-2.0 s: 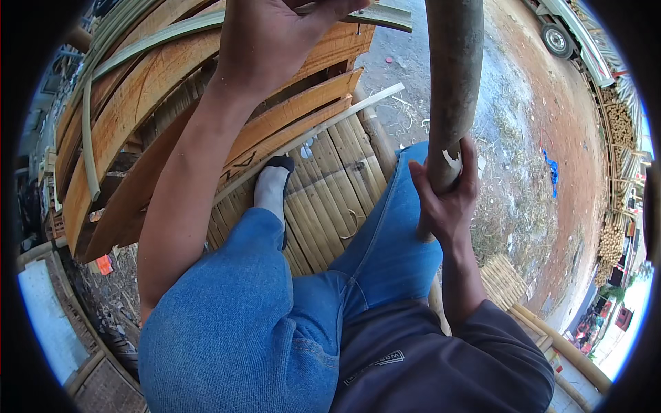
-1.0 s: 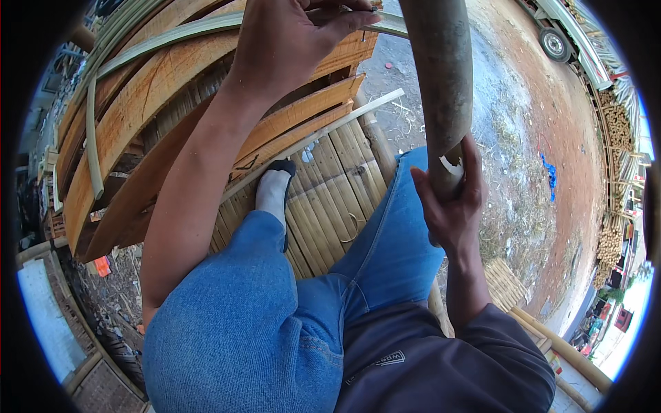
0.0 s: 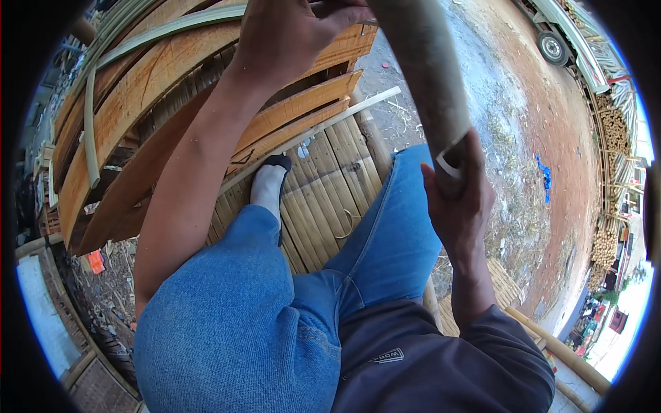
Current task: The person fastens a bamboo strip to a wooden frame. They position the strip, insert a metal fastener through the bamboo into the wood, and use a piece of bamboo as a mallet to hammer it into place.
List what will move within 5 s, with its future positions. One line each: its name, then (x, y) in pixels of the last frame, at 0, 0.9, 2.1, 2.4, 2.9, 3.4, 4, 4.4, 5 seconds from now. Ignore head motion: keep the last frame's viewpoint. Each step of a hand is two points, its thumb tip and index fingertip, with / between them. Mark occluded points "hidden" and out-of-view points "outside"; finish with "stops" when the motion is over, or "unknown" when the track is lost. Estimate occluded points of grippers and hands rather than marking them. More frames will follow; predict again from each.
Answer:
thick bamboo tube mallet: (436, 91) (446, 94) (510, 98) (447, 90) (460, 90) (501, 94) (471, 92) (450, 86) (488, 91)
flat pale green bamboo strip: (219, 14) (220, 14) (177, 24) (170, 31) (170, 32) (167, 31) (169, 32) (164, 35) (170, 27)
right hand: (428, 168)/(472, 122) (431, 166)/(472, 124) (455, 161)/(509, 130) (442, 160)/(488, 121) (444, 158)/(483, 116) (460, 154)/(510, 123) (449, 156)/(493, 118) (449, 154)/(486, 114) (446, 154)/(496, 117)

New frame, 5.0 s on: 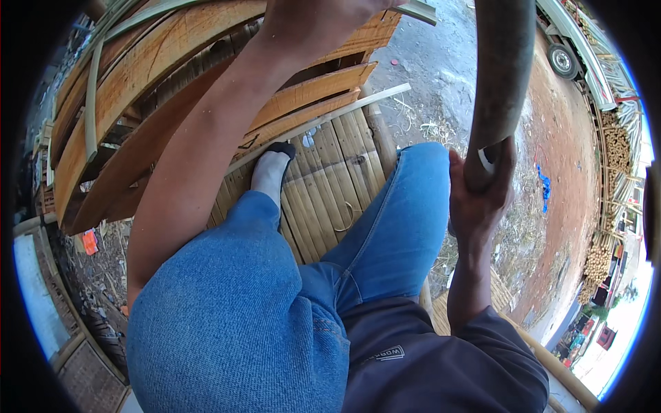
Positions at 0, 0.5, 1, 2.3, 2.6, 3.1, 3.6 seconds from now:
thick bamboo tube mallet: (500, 95) (484, 100) (477, 96) (507, 83) (495, 80) (502, 79) (515, 79)
flat pale green bamboo strip: (186, 3) outside outside (196, 0) (196, 2) (191, 6) (159, 17)
left hand: outside (401, 5)/outside outside outside outside outside outside
right hand: (454, 154)/(507, 122) (444, 159)/(495, 127) (443, 162)/(489, 129) (466, 147)/(513, 110) (462, 141)/(507, 101) (468, 143)/(514, 104) (480, 136)/(523, 97)

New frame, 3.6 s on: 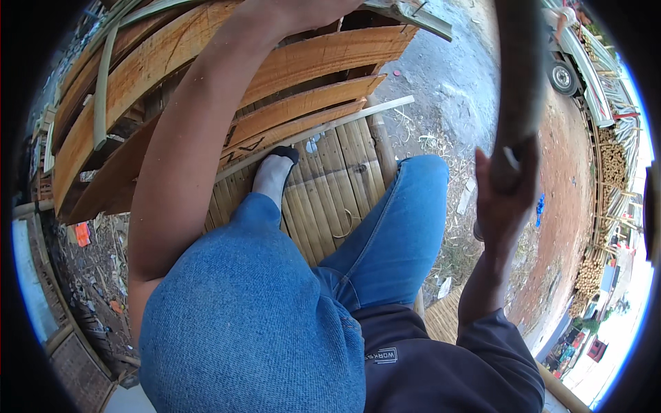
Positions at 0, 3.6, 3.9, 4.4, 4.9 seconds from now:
thick bamboo tube mallet: (521, 98) (447, 70) (468, 59) (471, 36) (458, 36)
flat pale green bamboo strip: (181, 3) outside outside outside outside
left hand: outside outside outside outside (396, 14)/outside
right hand: (484, 150)/(528, 115) (475, 148)/(497, 114) (474, 138)/(489, 113) (444, 23)/(446, 29) (431, 22)/(433, 21)

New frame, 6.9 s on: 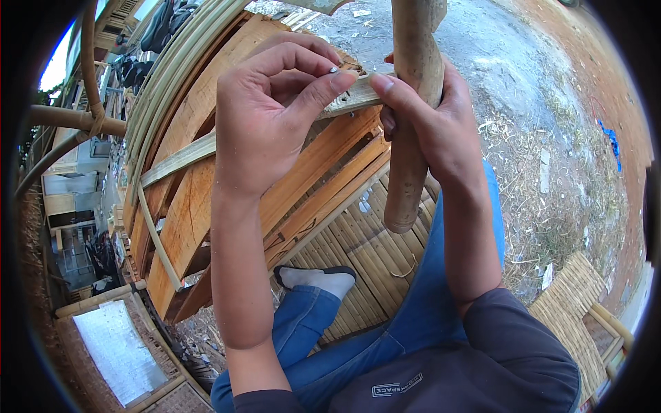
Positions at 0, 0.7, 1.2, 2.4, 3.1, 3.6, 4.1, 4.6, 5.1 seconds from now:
thick bamboo tube mallet: (418, 74) (419, 76) (419, 76) (451, 73) (511, 128) (558, 144) (554, 157) (572, 157) (579, 150)
flat pale green bamboo strip: (207, 146) (193, 152) (172, 164) (198, 151) (196, 159) (188, 172) (189, 178) stops
dark metal nail: (335, 71) (346, 68) (353, 64) (366, 70) (373, 61) hidden hidden hidden hidden
left hand: (343, 78)/(336, 75) (355, 84)/(343, 76) (351, 76)/(341, 71) (373, 88)/(363, 82) (378, 81)/(368, 75) (392, 87)/(375, 86) (385, 84)/(366, 85) stops
right hand: (371, 77)/(390, 69) (373, 75)/(390, 68) (373, 75)/(390, 66) (418, 57)/(428, 56) (497, 208)/(514, 138) (526, 210)/(545, 137) (522, 227)/(539, 163) (531, 234)/(545, 160) (541, 231)/(559, 168)

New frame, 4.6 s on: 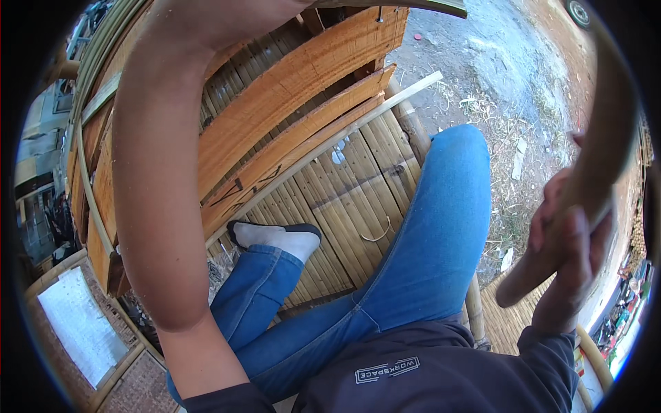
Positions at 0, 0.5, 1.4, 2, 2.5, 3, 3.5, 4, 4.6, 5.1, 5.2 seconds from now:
thick bamboo tube mallet: (606, 150) (609, 146) (587, 130) (572, 113) (565, 115) (615, 122) (610, 121) (597, 119) (580, 107) (586, 107) (540, 105)
flat pale green bamboo strip: (112, 85) (112, 88) (110, 94) (108, 86) (147, 58) (153, 53) (162, 48) (164, 47) (180, 39) (180, 39) (175, 47)
right hand: (565, 216)/(569, 144) (569, 215)/(578, 157) (559, 195)/(572, 138) (543, 192)/(562, 135) (532, 201)/(554, 139) (573, 204)/(588, 136) (561, 206)/(572, 132) (562, 205)/(569, 132) (550, 198)/(571, 125) (556, 193)/(570, 120) (527, 202)/(548, 123)

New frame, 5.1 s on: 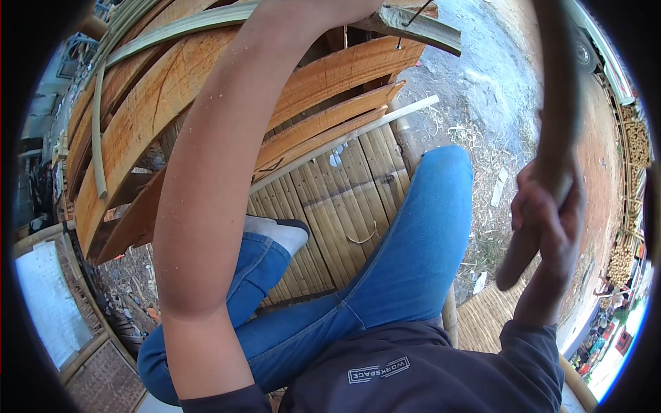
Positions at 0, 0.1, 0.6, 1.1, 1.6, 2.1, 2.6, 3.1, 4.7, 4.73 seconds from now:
thick bamboo tube mallet: (558, 122) (520, 121) (521, 123) (510, 117) (511, 116) (554, 114) (587, 114) (511, 68) (460, 67) (461, 67)
left hand: outside outside outside outside outside outside outside outside (399, 42)/(397, 43) (399, 40)/(398, 45)
right hand: (530, 187)/(545, 135) (507, 196)/(525, 137) (514, 203)/(523, 148) (500, 200)/(511, 139) (520, 193)/(526, 145) (537, 195)/(549, 131) (547, 185)/(565, 120) (460, 69)/(473, 55) (431, 33)/(433, 29) (431, 33)/(433, 29)

